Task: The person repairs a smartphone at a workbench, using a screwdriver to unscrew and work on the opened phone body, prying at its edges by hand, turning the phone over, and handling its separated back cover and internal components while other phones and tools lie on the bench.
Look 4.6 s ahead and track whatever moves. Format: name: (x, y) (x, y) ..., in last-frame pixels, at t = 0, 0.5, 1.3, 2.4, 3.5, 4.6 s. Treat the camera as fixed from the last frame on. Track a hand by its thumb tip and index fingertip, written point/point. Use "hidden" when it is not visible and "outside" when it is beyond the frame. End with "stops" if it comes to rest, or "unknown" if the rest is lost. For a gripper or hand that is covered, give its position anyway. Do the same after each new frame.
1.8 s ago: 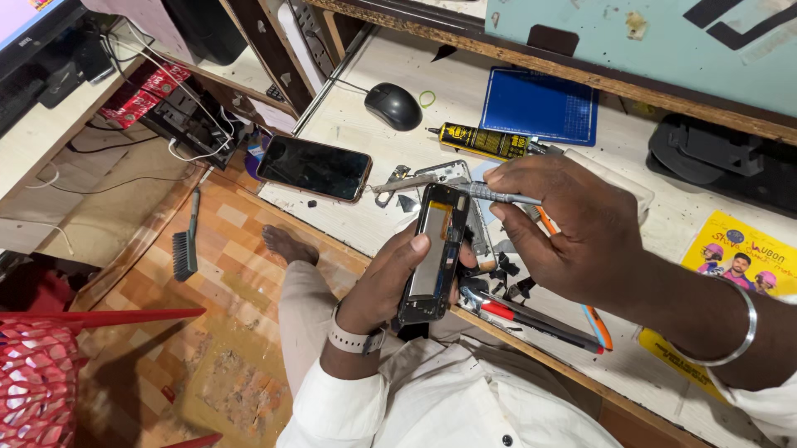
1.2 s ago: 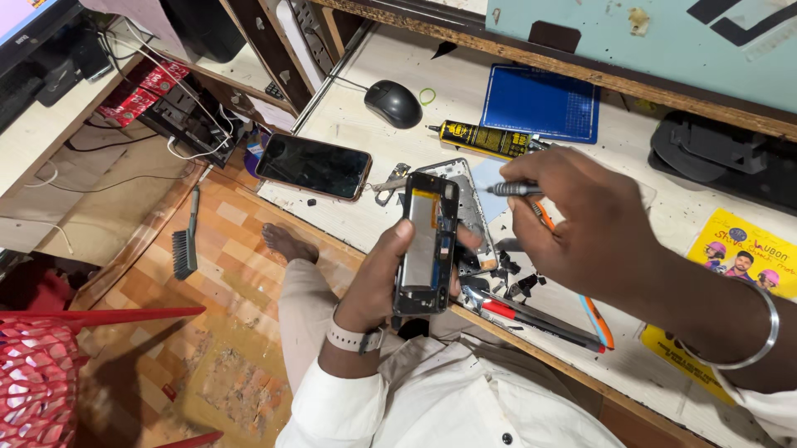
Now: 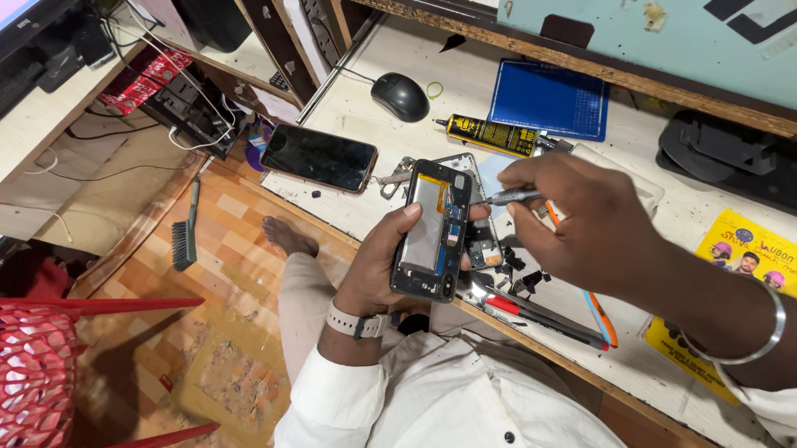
opened black smartphone: (432, 230) (430, 228) (429, 227) (432, 228) (388, 195) (381, 189)
silver precision screwdriver: (511, 197) (509, 206) (515, 199) (499, 211) (503, 204) (491, 197)
left hand: (415, 204)/(464, 196) (413, 204)/(459, 199) (413, 204)/(459, 195) (419, 203)/(466, 218) (381, 185)/(398, 166) (409, 195)/(404, 153)
right hand: (513, 213)/(508, 181) (512, 222)/(509, 188) (518, 215)/(513, 182) (513, 231)/(485, 205) (500, 222)/(510, 196) (490, 212)/(499, 194)

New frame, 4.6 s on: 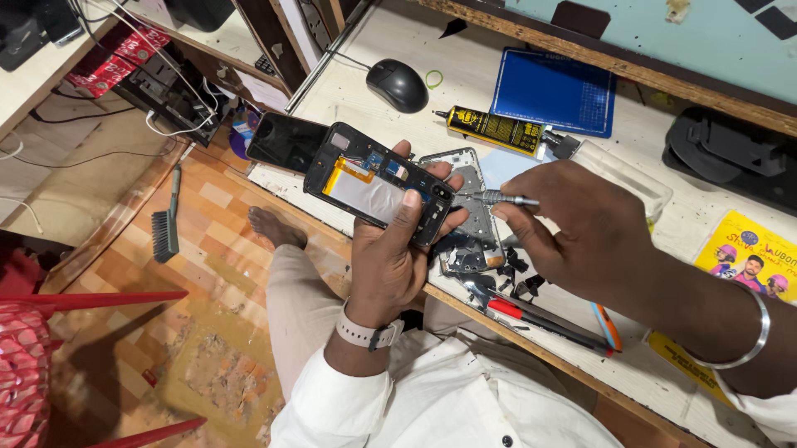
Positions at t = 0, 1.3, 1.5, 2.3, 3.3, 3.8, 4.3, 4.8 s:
silver precision screwdriver: (498, 198) (491, 205) (499, 205) (513, 208) (488, 205) (484, 209) (501, 206) (493, 227)
left hand: (410, 194)/(404, 147) (413, 196)/(410, 155) (410, 195)/(409, 154) (406, 190)/(419, 156) stops
right hand: (497, 214)/(507, 196) (484, 221)/(483, 192) (480, 239)/(499, 179) (513, 225)/(510, 199) (489, 255)/(476, 224) (494, 257)/(477, 229) (510, 219)/(501, 201) (499, 238)/(484, 218)

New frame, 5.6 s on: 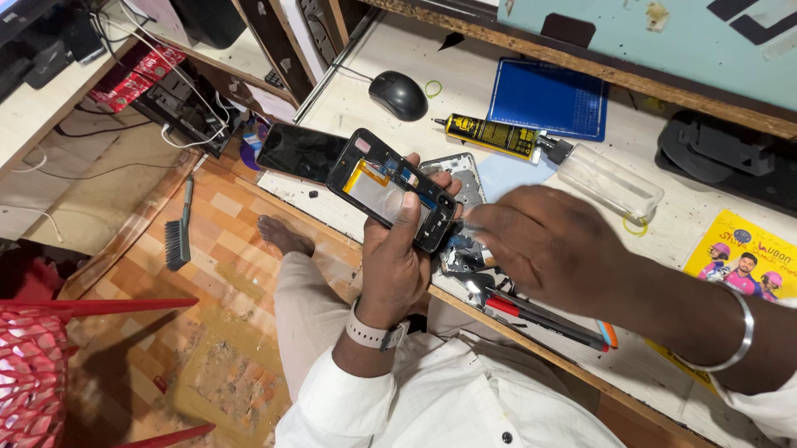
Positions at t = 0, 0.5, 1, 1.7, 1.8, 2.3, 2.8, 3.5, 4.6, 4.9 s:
silver precision screwdriver: (479, 225) (512, 191) (483, 223) (499, 202) (500, 202) (479, 244) (464, 244) stops
left hand: (410, 196)/(416, 160) (406, 196)/(414, 160) (404, 195)/(414, 161) (409, 195)/(429, 161) (409, 190)/(431, 161) (406, 191)/(422, 159) (397, 187)/(412, 156) (390, 188)/(402, 156) stops
right hand: (481, 240)/(471, 216) (514, 205)/(509, 183) (488, 239)/(479, 215) (498, 219)/(494, 196) (503, 216)/(501, 196) (479, 263)/(474, 238) (484, 258)/(467, 245) (474, 257)/(471, 238) (472, 259)/(460, 229) (474, 254)/(469, 238)

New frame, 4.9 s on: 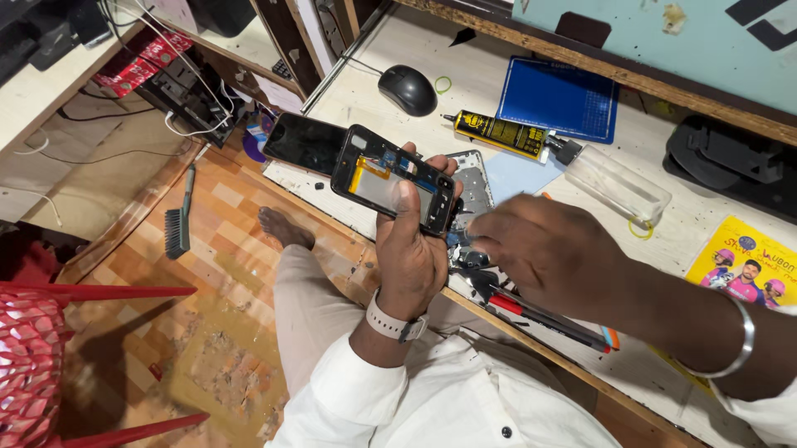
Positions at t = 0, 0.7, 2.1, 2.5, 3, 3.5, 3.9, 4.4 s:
opened black smartphone: (394, 180) (417, 186) (417, 181) (416, 181) (415, 181) (412, 182) (409, 183) (421, 188)
silver precision screwdriver: (471, 238) (509, 199) hidden (482, 237) (492, 233) (503, 229) (512, 225) (519, 202)
left hand: (401, 187)/(410, 150) (418, 188)/(443, 157) (414, 184)/(438, 157) (414, 187)/(437, 156) (414, 186)/(432, 156) (411, 187)/(434, 155) (405, 187)/(430, 157) (411, 186)/(447, 164)
right hand: (480, 251)/(476, 235) (515, 211)/(509, 198) (493, 269)/(467, 254) (475, 266)/(481, 212) (506, 268)/(478, 242) (497, 261)/(474, 243) (517, 235)/(500, 221) (529, 220)/(516, 197)

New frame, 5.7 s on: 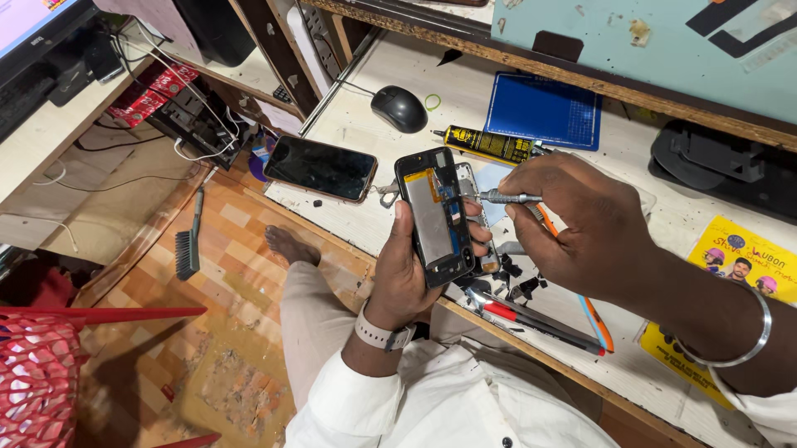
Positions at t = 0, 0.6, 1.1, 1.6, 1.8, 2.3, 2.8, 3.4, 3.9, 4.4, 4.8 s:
opened black smartphone: (435, 217) (438, 218) (440, 218) (440, 218) (440, 218) (438, 218) (442, 221) (458, 232) (438, 228) (403, 215) (436, 238)
silver precision screwdriver: (503, 197) (503, 198) (500, 198) (502, 199) (497, 200) (513, 194) (541, 172) (493, 203) (496, 205) (500, 193) (522, 178)
left hand: (393, 203)/(466, 200) (397, 209)/(466, 201) (402, 211)/(465, 199) (402, 210)/(468, 206) (400, 209)/(470, 206) (399, 208)/(469, 202) (403, 209)/(475, 209) (437, 222)/(477, 205) (406, 218)/(464, 205) (359, 205)/(420, 189) (405, 207)/(432, 161)
right hand: (513, 213)/(508, 189) (513, 213)/(504, 193) (503, 210)/(509, 198) (493, 233)/(505, 189) (512, 223)/(500, 204) (515, 207)/(512, 187) (517, 171)/(515, 173) (479, 217)/(474, 169) (489, 218)/(484, 168) (486, 205)/(491, 211) (523, 183)/(536, 164)

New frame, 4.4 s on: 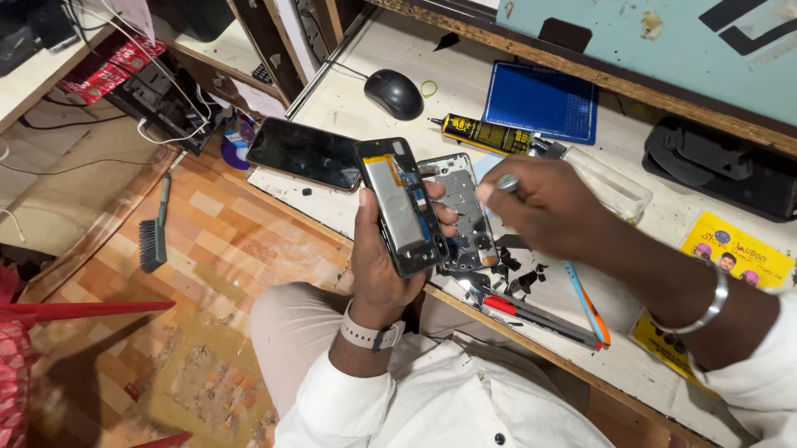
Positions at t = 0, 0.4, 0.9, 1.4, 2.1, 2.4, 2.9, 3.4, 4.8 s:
opened black smartphone: (402, 207) (437, 230) (444, 248) (441, 243) (434, 227) (426, 219) (427, 229) (444, 265) (455, 254)
silver precision screwdriver: (504, 185) (541, 169) (526, 180) (547, 158) (535, 149) stops
left hand: (356, 194)/(421, 179) (407, 198)/(433, 150) (422, 211)/(458, 170) (412, 202)/(458, 172) (436, 220)/(439, 173) (426, 216)/(425, 173) (460, 238)/(461, 212) (478, 262)/(483, 224) (474, 267)/(475, 212)
right hand: (486, 197)/(489, 203) (537, 175)/(548, 156) (522, 190)/(540, 172) (542, 156)/(564, 136) (528, 181)/(543, 166) (487, 226)/(493, 213) (490, 235)/(498, 216) (478, 273)/(496, 246) (501, 289)/(514, 283)

